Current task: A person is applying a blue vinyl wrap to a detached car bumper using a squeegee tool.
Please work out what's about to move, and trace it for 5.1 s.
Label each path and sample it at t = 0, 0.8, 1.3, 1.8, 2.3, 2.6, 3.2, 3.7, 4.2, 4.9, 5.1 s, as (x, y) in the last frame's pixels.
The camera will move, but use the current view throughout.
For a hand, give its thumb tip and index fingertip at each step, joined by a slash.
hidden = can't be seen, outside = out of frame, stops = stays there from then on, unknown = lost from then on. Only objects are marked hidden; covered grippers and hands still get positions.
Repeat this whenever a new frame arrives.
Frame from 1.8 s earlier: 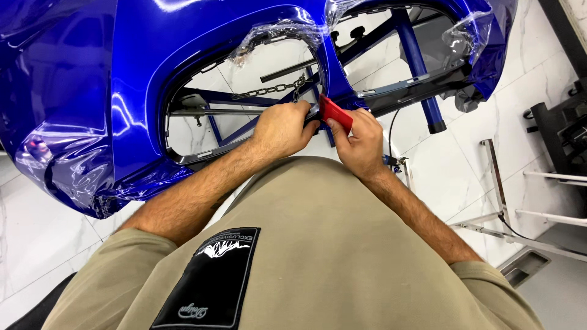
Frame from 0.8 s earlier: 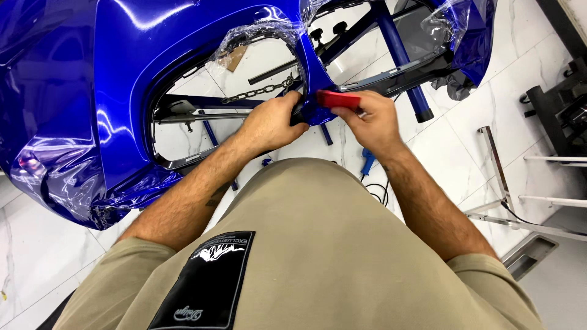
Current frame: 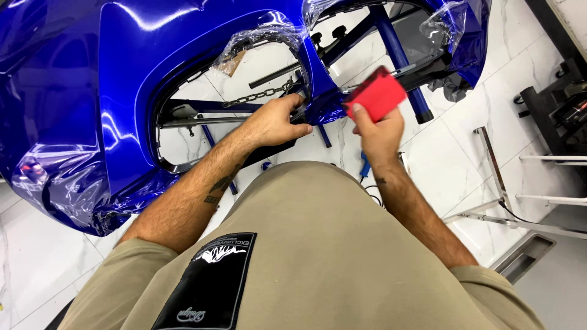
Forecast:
red squeegee: (376, 95) (314, 125) (296, 121) (303, 117) (317, 101) (324, 99) (331, 93) (340, 91) (352, 91) (277, 125) (280, 124)
left hand: (308, 128)/(305, 106) (336, 147)/(309, 106) (295, 123)/(298, 113) (303, 122)/(304, 112) (316, 109)/(314, 100) (322, 107)/(322, 97) (327, 104)/(323, 98) (332, 103)/(332, 99) (343, 106)/(342, 99) (280, 120)/(282, 115) (283, 120)/(285, 113)
right hand: (356, 106)/(363, 106) (320, 140)/(327, 144) (344, 107)/(339, 121) (341, 112)/(344, 123) (338, 115)/(345, 128) (339, 115)/(344, 128) (342, 110)/(341, 124) (340, 111)/(342, 123) (340, 113)/(341, 121) (332, 110)/(347, 113) (333, 114)/(344, 115)

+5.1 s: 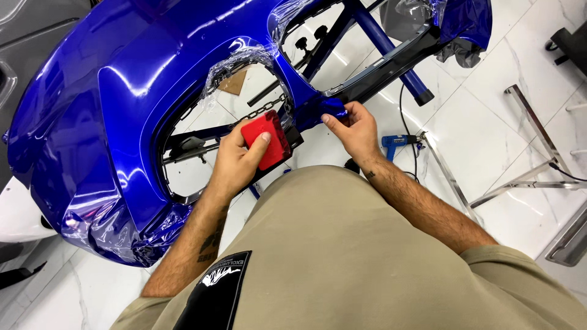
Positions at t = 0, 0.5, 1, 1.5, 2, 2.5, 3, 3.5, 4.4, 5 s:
red squeegee: (267, 140) (308, 106) (312, 104) (316, 99) (299, 106) (261, 140) (284, 153) (289, 149) (299, 141) (329, 139)
left hand: (268, 135)/(269, 128) (309, 115)/(301, 115) (314, 109)/(311, 109) (318, 107)/(314, 106) (304, 105)/(295, 101) (269, 138)/(260, 125) (299, 138)/(300, 124) (301, 133)/(313, 114) (315, 116)/(296, 111) (320, 172)/(322, 141)
right hand: (322, 116)/(335, 114) (324, 121)/(328, 122) (321, 122)/(323, 123) (322, 124)/(325, 125) (329, 125)/(331, 128) (326, 120)/(321, 126) (313, 129)/(315, 125) (324, 120)/(342, 118) (306, 174)/(304, 145) (318, 136)/(315, 142)

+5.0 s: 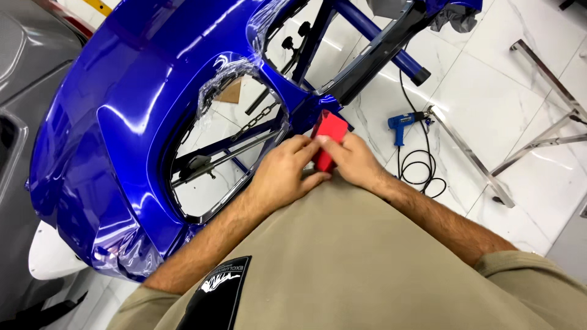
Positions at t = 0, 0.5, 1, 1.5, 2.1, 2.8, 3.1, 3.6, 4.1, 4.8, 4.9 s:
red squeegee: (329, 139) (313, 129) (341, 152) (364, 150) (362, 137) (362, 142) (354, 135) (344, 132) (343, 133) (343, 122) (344, 122)
left hand: (325, 175)/(322, 143) (292, 154)/(293, 115) (288, 123)/(274, 106) (304, 120)/(304, 89) (301, 125)/(305, 91) (302, 124)/(308, 90) (304, 116)/(305, 91) (310, 108)/(302, 95) stops
right hand: (318, 138)/(316, 144) (313, 130)/(319, 129) (337, 150)/(339, 142) (365, 149)/(362, 141) (366, 141)/(367, 127) (364, 133)/(358, 125) (332, 121)/(334, 112) (330, 121)/(334, 122) (327, 121)/(337, 125) (324, 112)/(333, 107) (327, 112)/(335, 110)

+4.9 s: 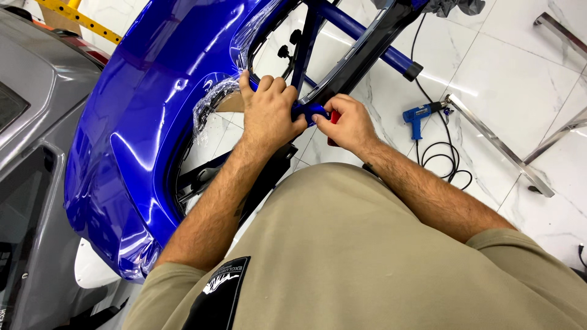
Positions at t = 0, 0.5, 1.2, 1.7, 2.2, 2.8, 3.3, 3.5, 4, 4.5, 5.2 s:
red squeegee: (334, 126) (335, 129) (333, 144) (336, 135) (332, 127) (339, 125) (343, 128) (344, 129) (347, 132) (338, 133) (343, 137)
left hand: (298, 116)/(291, 101) (304, 111)/(291, 101) (298, 116)/(297, 91) (301, 124)/(297, 112) (308, 124)/(308, 115) (311, 107)/(317, 106) (314, 106)/(315, 107) (313, 106)/(314, 107) (311, 111)/(316, 109) (296, 116)/(304, 72) (305, 114)/(303, 64)
right hand: (316, 117)/(324, 114) (320, 117)/(323, 118) (314, 138)/(306, 124) (319, 128)/(313, 121) (315, 116)/(312, 113) (322, 112)/(322, 111) (328, 121)/(330, 118) (331, 123)/(333, 121) (326, 125)/(329, 112) (318, 122)/(337, 111) (325, 122)/(337, 112)

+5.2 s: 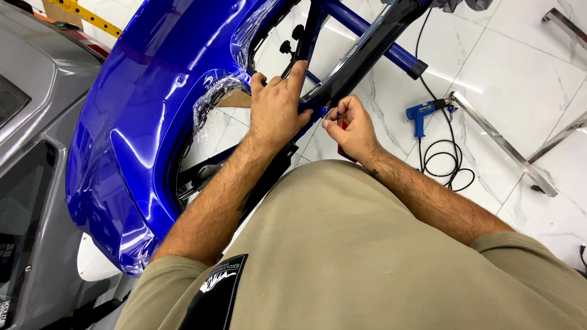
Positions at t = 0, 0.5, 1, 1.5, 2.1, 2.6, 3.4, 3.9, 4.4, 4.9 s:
red squeegee: (344, 138) (361, 137) (366, 130) (372, 130) (373, 132) (374, 133) (380, 130) (375, 134) (367, 139) (356, 94)
small blue vinyl scrap: (338, 116) (350, 104) (349, 100) (348, 102) (350, 103) (351, 105) (355, 103) (353, 103) (348, 102) (343, 83)
left hand: (306, 114)/(303, 63) (305, 147)/(298, 120) (313, 137)/(308, 111) (308, 146)/(307, 115) (297, 152)/(294, 128) (304, 140)/(302, 119) (307, 105)/(291, 92) (303, 103)/(291, 95) (300, 108)/(291, 97) (298, 115)/(292, 98)
right hand: (326, 122)/(338, 111) (341, 108)/(352, 98) (341, 108)/(350, 98) (344, 110)/(350, 100) (345, 111)/(351, 101) (346, 111)/(351, 103) (349, 110)/(356, 101) (346, 109)/(356, 102) (340, 111)/(352, 105) (315, 106)/(303, 70)

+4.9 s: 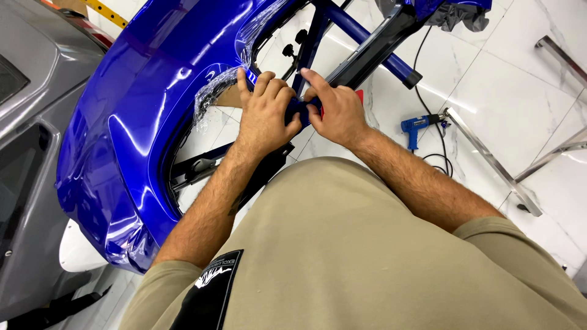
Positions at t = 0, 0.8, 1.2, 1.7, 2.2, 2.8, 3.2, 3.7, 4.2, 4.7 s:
red squeegee: (353, 99) (333, 110) (328, 114) (326, 115) (327, 113) (329, 110) stops
small blue vinyl scrap: (341, 88) (334, 53) (324, 57) (320, 61) (324, 62) (329, 59) stops
left hand: (296, 115)/(291, 98) (302, 105)/(301, 99) (301, 106)/(303, 102) (296, 113)/(296, 98) (299, 108)/(296, 100) (303, 101)/(294, 100) (297, 104)/(298, 102) (297, 96)/(299, 99) (300, 102)/(300, 99) (302, 102)/(311, 89)
right hand: (313, 107)/(304, 72) (318, 109)/(338, 55) (318, 115)/(325, 58) (306, 114)/(322, 60) (308, 108)/(327, 63) (309, 105)/(331, 62) stops

